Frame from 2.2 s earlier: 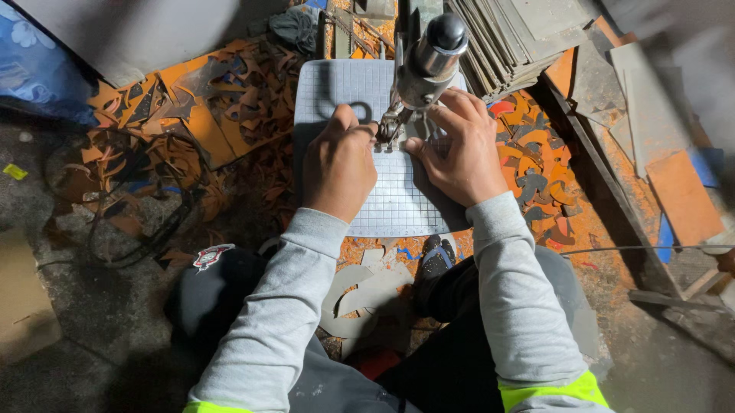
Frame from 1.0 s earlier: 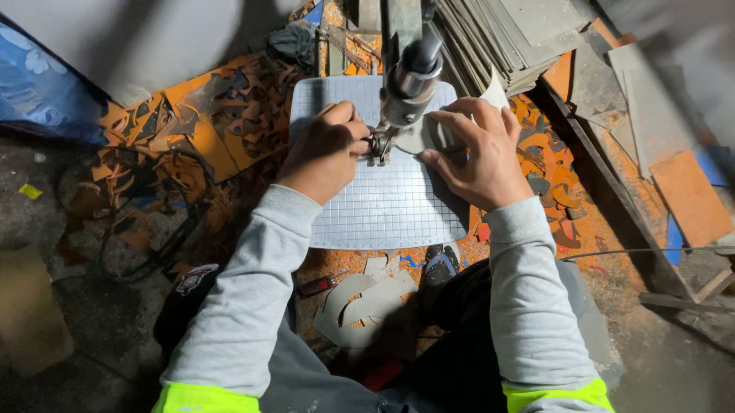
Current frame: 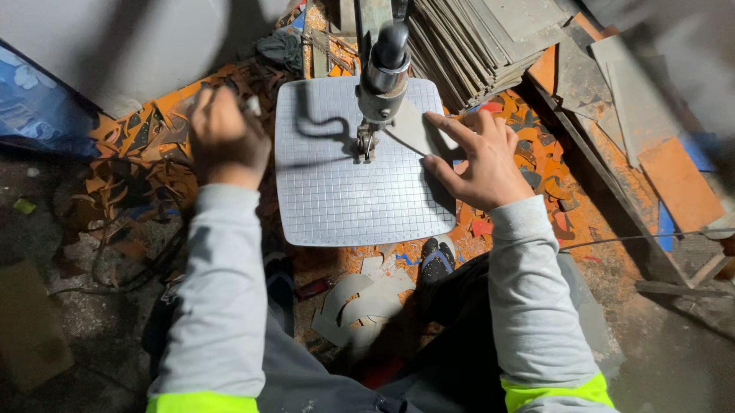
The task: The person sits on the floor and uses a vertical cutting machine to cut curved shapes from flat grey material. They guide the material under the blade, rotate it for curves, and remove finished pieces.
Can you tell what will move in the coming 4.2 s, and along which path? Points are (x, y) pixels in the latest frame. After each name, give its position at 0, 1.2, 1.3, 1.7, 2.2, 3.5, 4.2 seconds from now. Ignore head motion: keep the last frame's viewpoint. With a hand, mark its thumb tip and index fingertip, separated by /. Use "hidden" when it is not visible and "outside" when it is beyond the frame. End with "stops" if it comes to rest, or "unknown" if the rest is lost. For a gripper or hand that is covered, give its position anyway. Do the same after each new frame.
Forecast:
curved grey sheet piece: (423, 133) (387, 216) (383, 213) (370, 209) (416, 201) (401, 184) (399, 175)
left hand: (242, 105)/(236, 103) (358, 240)/(357, 186) (350, 238)/(349, 190) (341, 229)/(330, 197) (413, 275)/(390, 224) (355, 193)/(355, 188) (357, 188)/(356, 182)
right hand: (426, 165)/(429, 119) (441, 228)/(440, 189) (441, 214)/(438, 178) (411, 225)/(408, 190) (447, 236)/(460, 233) (425, 208)/(443, 176) (424, 200)/(442, 167)

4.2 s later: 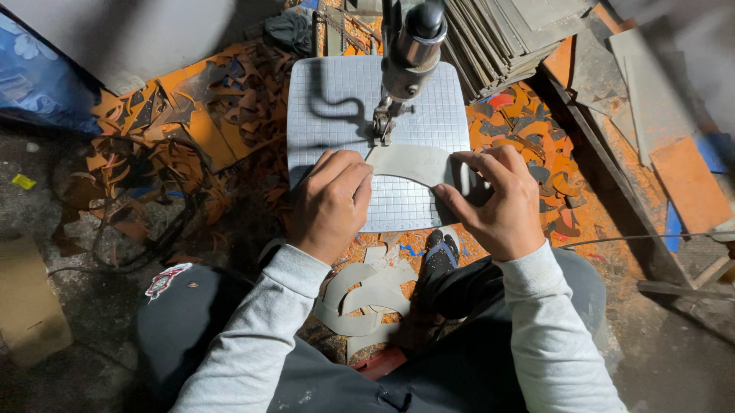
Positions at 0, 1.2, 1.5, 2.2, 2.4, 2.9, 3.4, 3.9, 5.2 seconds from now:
curved grey sheet piece: (413, 164) (413, 157) (415, 155) (412, 155) (411, 154) (411, 151) (411, 148) (410, 148) (426, 166)
left hand: (369, 176)/(369, 169) (371, 174)/(371, 165) (370, 172)/(370, 165) (369, 168)/(369, 163) (368, 167)/(368, 162) (369, 162)/(368, 159) (369, 158)/(367, 155) (364, 150)/(362, 146) (363, 139)/(359, 140)
right hand: (438, 191)/(458, 157) (440, 182)/(458, 148) (439, 180)/(457, 145) (438, 179)/(456, 147) (437, 178)/(456, 148) (438, 176)/(456, 146) (434, 175)/(454, 144) (428, 176)/(448, 155) (462, 246)/(453, 203)

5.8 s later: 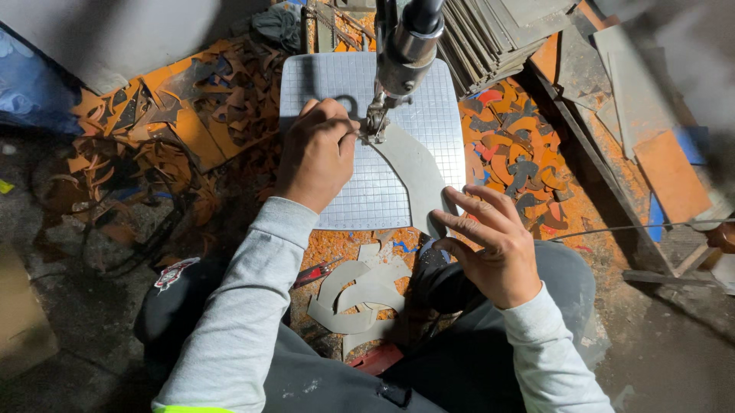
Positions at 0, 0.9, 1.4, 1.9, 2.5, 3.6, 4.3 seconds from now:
curved grey sheet piece: (417, 171) (398, 182) (396, 182) (394, 179) (393, 177) (396, 171) (399, 168)
left hand: (355, 131)/(353, 130) (348, 124)/(347, 124) (348, 122)/(349, 121) (347, 118)/(349, 117) (342, 115)/(345, 118) (344, 108)/(346, 109) (341, 106)/(343, 108)
right hand: (442, 245)/(435, 211) (399, 257)/(403, 226) (389, 255)/(397, 225) (383, 253)/(391, 223) (383, 250)/(391, 218) (390, 240)/(398, 210) (395, 234)/(401, 204)

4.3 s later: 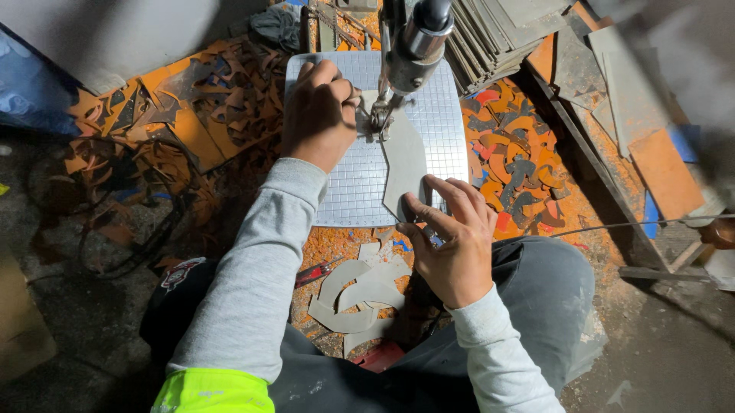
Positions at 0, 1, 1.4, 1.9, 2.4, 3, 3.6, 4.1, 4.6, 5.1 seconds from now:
curved grey sheet piece: (404, 162) (407, 159) (411, 159) (439, 197) (426, 216) (408, 188) (383, 179) (398, 191) (373, 166) (373, 162)
left hand: (345, 102)/(348, 103) (240, 129)/(238, 126) (434, 214)/(410, 186) (415, 247)/(425, 221) (401, 238)/(422, 225) (378, 200)/(373, 180) (349, 193)/(346, 169) (373, 204)/(367, 177) (341, 177)/(333, 151) (341, 172)/(331, 148)
right hand: (401, 228)/(407, 198) (401, 181)/(435, 173) (454, 202)/(437, 191) (484, 190)/(495, 170) (480, 224)/(477, 215) (471, 201)/(488, 172) (426, 200)/(437, 173) (441, 216)/(456, 183) (414, 191)/(427, 166) (416, 183)/(423, 160)

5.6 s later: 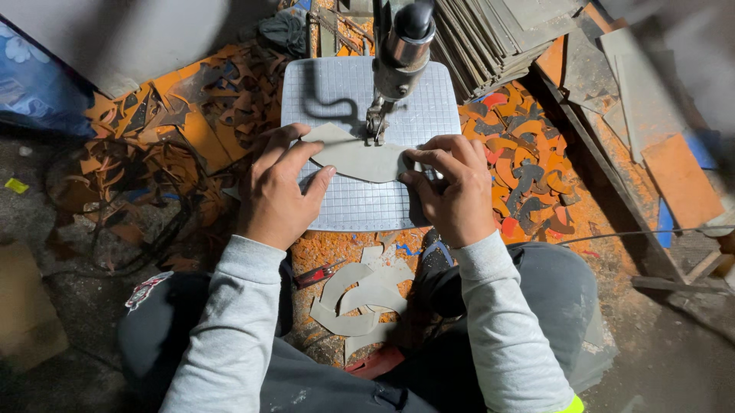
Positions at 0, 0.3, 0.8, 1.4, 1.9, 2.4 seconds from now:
left hand: (331, 171)/(319, 148) (331, 172)/(320, 140) (244, 115)/(242, 112) (320, 158)/(327, 163) (253, 146)/(247, 144) (339, 176)/(327, 154)
right hand: (406, 177)/(411, 154) (404, 181)/(412, 154) (461, 103)/(447, 96) (423, 139)/(423, 133) (389, 172)/(401, 154) (381, 187)/(402, 155)

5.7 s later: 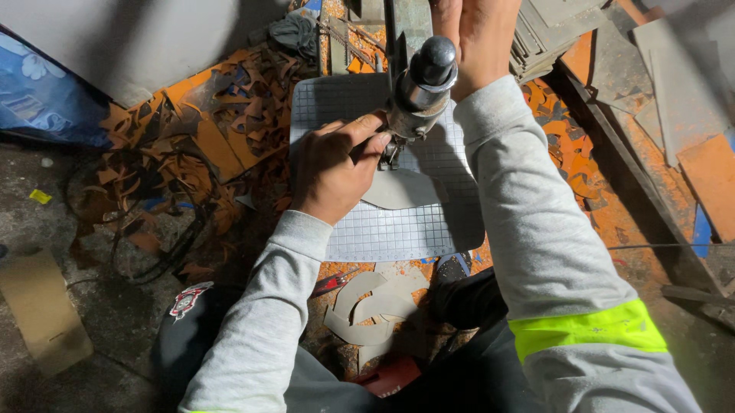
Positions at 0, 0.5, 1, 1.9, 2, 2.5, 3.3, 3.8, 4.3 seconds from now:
curved grey sheet piece: (388, 188) (388, 188) (388, 188) (378, 180) (379, 181) (379, 208) (392, 202) (379, 183) (374, 180)
left hand: (387, 135)/(383, 116) (384, 136)/(386, 115) (380, 136)/(379, 117) (317, 144)/(317, 134) (303, 144)/(301, 130) (332, 172)/(340, 170) (272, 181)/(262, 176) (337, 190)/(330, 169) (340, 188)/(333, 172)
right hand: (449, 1)/outside (448, 2)/(445, 7) outside (416, 193)/(428, 159) (412, 201)/(423, 167) (429, 223)/(425, 193) (428, 226)/(434, 191) (419, 207)/(423, 177) (420, 201)/(424, 171)

